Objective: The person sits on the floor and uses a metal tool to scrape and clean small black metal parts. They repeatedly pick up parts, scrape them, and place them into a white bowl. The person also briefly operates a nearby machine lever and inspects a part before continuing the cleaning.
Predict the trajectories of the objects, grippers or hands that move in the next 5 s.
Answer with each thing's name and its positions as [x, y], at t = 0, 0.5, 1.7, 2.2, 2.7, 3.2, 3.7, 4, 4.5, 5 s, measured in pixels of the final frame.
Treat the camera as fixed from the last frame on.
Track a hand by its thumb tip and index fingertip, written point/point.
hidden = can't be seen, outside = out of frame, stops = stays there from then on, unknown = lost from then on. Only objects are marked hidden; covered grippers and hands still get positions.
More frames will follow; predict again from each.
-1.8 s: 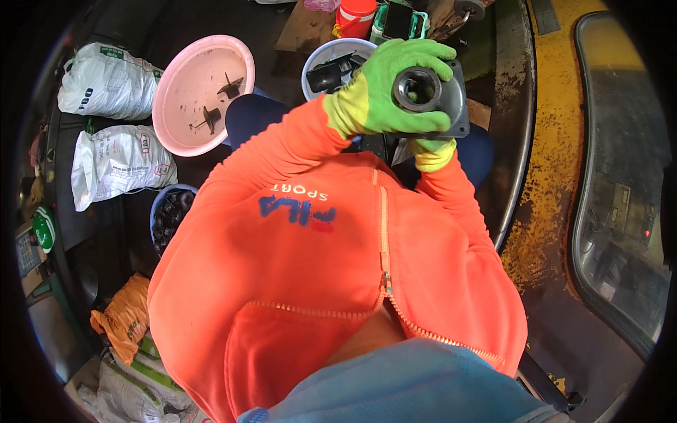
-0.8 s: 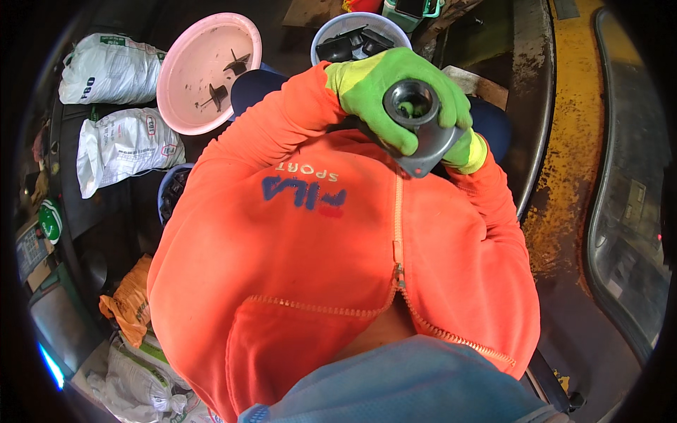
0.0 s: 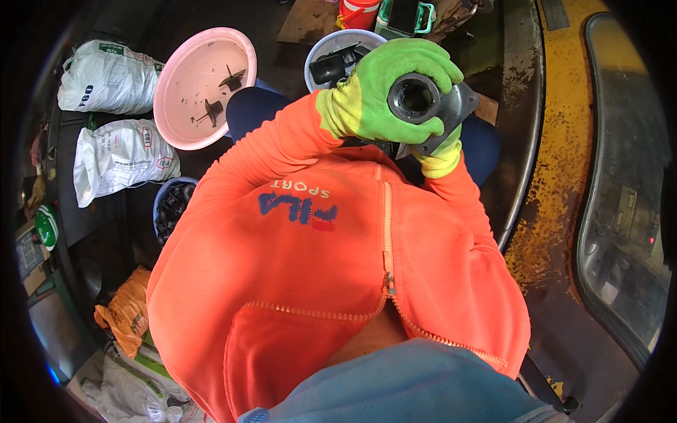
black horn-shaped part with square flange: [425, 105] [400, 161] [398, 67] [425, 89] [433, 106] [416, 138] [356, 41] [375, 56] [427, 90] [426, 111]
dark-handled metal scraping knife: hidden hidden hidden hidden hidden hidden [433, 87] [412, 80] hidden hidden
left hand: [434, 127]/[450, 92] [385, 187]/[424, 171] [407, 77]/[408, 41] [432, 108]/[431, 57] [443, 128]/[458, 84] [413, 163]/[448, 132] [408, 57]/[406, 32] [379, 49]/[411, 38] [431, 117]/[438, 64] [437, 142]/[466, 97]
right hand: [392, 109]/[402, 75] [373, 169]/[370, 132] [408, 93]/[412, 70] [407, 97]/[416, 68] [402, 104]/[413, 61] [383, 170]/[386, 104] [436, 95]/[427, 77] [418, 97]/[415, 76] [399, 100]/[415, 72] [398, 121]/[404, 82]

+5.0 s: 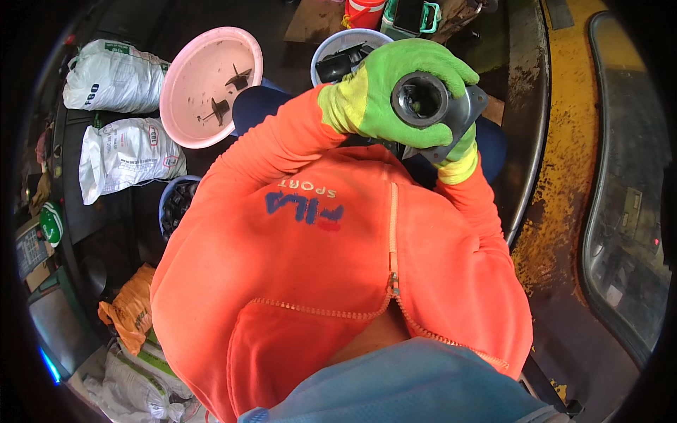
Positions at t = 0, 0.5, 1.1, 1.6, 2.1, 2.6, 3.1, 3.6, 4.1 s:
black horn-shaped part with square flange: [432, 108] [409, 153] [424, 93] [412, 131] [347, 33] [417, 70] [368, 73] [368, 75] [377, 58]
dark-handled metal scraping knife: hidden hidden hidden hidden [418, 94] [462, 81] [421, 88] [412, 83] [408, 85]
left hand: [442, 139]/[471, 94] [393, 178]/[436, 159] [437, 112]/[442, 78] [407, 156]/[438, 127] [332, 20]/[381, 10] [401, 75]/[382, 20] [355, 43]/[390, 46] [361, 55]/[391, 43] [370, 61]/[392, 16]
right hand: [403, 119]/[409, 80] [379, 167]/[373, 118] [397, 95]/[406, 61] [394, 147]/[385, 112] [425, 79]/[402, 90] [445, 82]/[435, 62] [431, 84]/[426, 65] [415, 93]/[408, 75] [408, 99]/[402, 86]

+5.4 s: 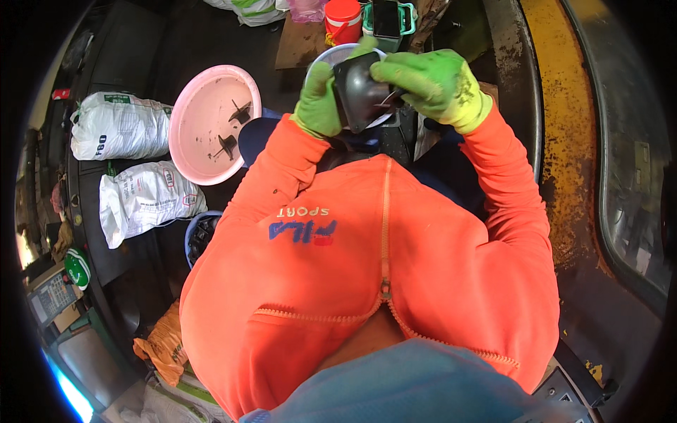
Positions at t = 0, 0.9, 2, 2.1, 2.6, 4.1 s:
black horn-shaped part with square flange: [365, 90] [350, 72] [361, 87] [363, 86] [254, 86] hidden
dark-handled metal scraping knife: [398, 95] [391, 82] [413, 121] [413, 110] [403, 83] [420, 112]
left hand: [321, 64]/[368, 42] [332, 81]/[342, 43] [360, 98]/[352, 47] [359, 95]/[346, 40] [213, 95]/[230, 70] [281, 239]/[283, 235]
right hand: [397, 80]/[379, 68] [394, 93]/[387, 75] [403, 91]/[376, 112] [417, 77]/[390, 93] [407, 52]/[396, 60] [407, 85]/[398, 82]

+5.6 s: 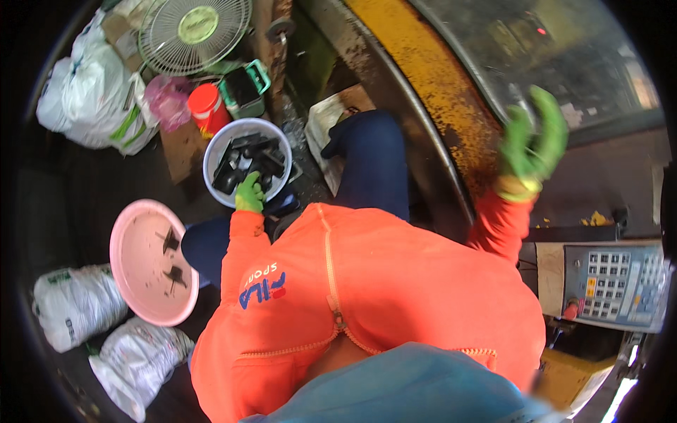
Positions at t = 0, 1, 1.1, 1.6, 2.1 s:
yellow sliding machine door with window: [518, 69] outside outside outside outside
left hand: [256, 173]/[262, 173] [255, 170]/[260, 169] [251, 168]/[258, 166] [250, 144]/[253, 140] [259, 144]/[263, 145]
right hand: [515, 116]/[530, 101] [518, 42]/[566, 51] [485, 8]/[540, 18] outside [564, 51]/[566, 54]

